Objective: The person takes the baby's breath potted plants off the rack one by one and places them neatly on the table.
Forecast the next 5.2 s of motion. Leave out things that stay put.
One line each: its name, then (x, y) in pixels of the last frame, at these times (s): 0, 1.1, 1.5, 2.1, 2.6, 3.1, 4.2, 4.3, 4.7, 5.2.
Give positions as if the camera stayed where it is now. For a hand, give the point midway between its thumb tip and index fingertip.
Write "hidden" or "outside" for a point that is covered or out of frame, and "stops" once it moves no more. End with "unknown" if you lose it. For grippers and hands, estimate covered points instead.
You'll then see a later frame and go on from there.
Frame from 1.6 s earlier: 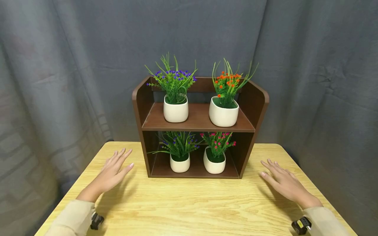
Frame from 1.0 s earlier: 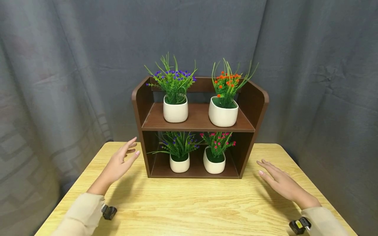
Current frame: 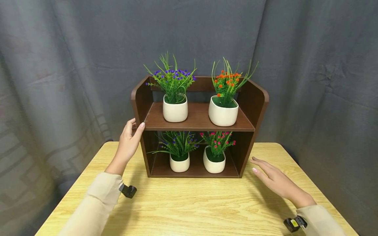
orange-flowered plant in white pot: (224, 102) (224, 102) (224, 102) (224, 102) (224, 102) (224, 101) (225, 104) (225, 104) (228, 106) (235, 111)
right hand: (255, 167) (247, 147) (243, 134) (236, 113) (234, 103) (230, 101) (230, 104) (230, 105) (233, 107) (240, 112)

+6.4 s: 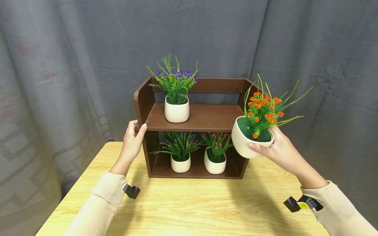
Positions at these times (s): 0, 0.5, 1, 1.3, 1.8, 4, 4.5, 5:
orange-flowered plant in white pot: (255, 129) (261, 142) (270, 156) (275, 164) (280, 174) hidden hidden (301, 188)
right hand: (257, 132) (263, 145) (271, 160) (277, 171) (284, 178) unknown

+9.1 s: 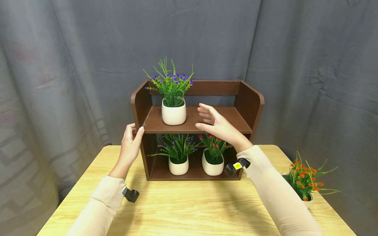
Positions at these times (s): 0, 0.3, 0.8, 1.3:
right hand: (200, 114) (194, 110) (187, 107) unknown

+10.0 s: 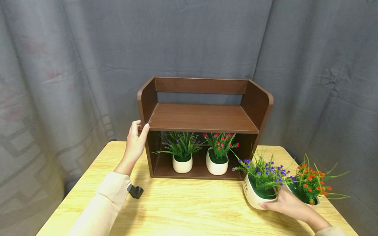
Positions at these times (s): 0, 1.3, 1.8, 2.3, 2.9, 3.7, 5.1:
right hand: (267, 193) (270, 191) (272, 192) (276, 195) (285, 179) (288, 160) (273, 132)

